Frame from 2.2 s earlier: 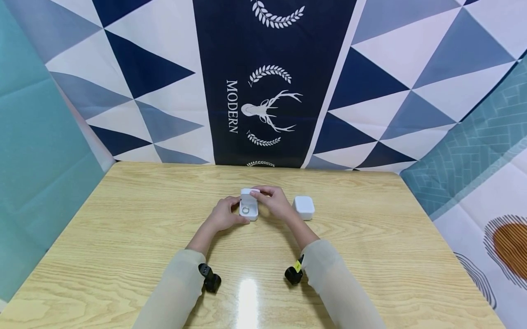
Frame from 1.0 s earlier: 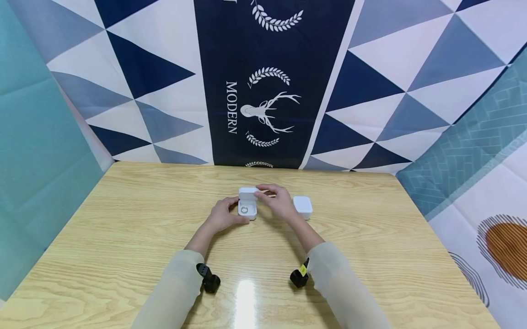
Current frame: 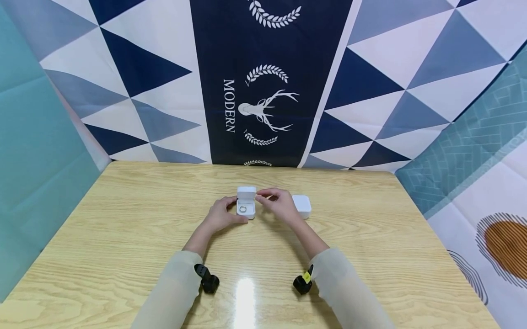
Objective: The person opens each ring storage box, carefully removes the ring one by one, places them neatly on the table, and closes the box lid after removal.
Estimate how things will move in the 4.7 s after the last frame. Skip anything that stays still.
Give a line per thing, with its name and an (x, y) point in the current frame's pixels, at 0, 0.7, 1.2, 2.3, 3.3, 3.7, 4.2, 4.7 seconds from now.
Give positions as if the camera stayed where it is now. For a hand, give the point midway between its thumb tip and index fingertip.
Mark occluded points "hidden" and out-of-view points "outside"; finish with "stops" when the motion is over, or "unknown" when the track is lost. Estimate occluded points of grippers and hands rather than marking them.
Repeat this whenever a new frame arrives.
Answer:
right hand: (265, 196) (262, 201) (259, 203) (254, 206) (251, 207) stops

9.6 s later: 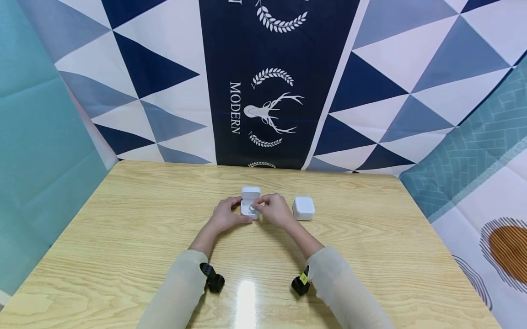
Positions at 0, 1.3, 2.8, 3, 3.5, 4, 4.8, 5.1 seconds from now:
small metal ring: (253, 209) (249, 202) (243, 209) (243, 210) (242, 212) (241, 214) stops
right hand: (261, 205) (258, 201) (252, 208) (252, 209) (251, 211) (249, 213) (247, 216) (247, 217)

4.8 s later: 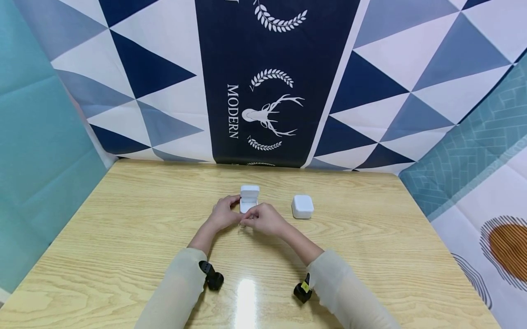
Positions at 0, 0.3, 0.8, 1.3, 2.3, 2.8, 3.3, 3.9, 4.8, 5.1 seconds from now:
small metal ring: (242, 225) (242, 226) (241, 227) (240, 229) (238, 232) stops

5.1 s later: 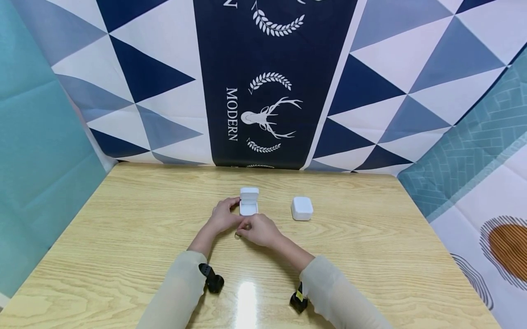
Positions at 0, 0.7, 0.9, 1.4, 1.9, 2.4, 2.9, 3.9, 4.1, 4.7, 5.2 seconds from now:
right hand: (246, 233) (246, 233) (246, 233) (249, 229) (252, 223) (261, 216) (265, 211) (268, 193) (267, 191) (266, 187) (263, 187)

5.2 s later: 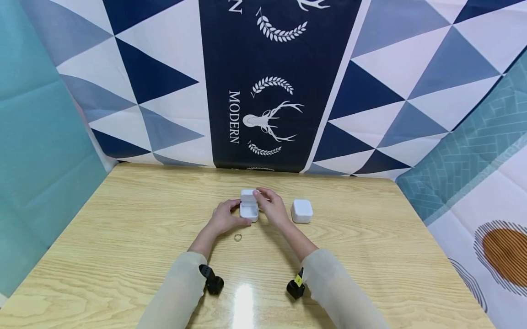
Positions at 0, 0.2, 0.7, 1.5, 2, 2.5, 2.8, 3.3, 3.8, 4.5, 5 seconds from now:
right hand: (264, 189) (262, 189) (261, 191) (262, 194) (262, 196) (262, 197) (263, 198) (264, 203) stops

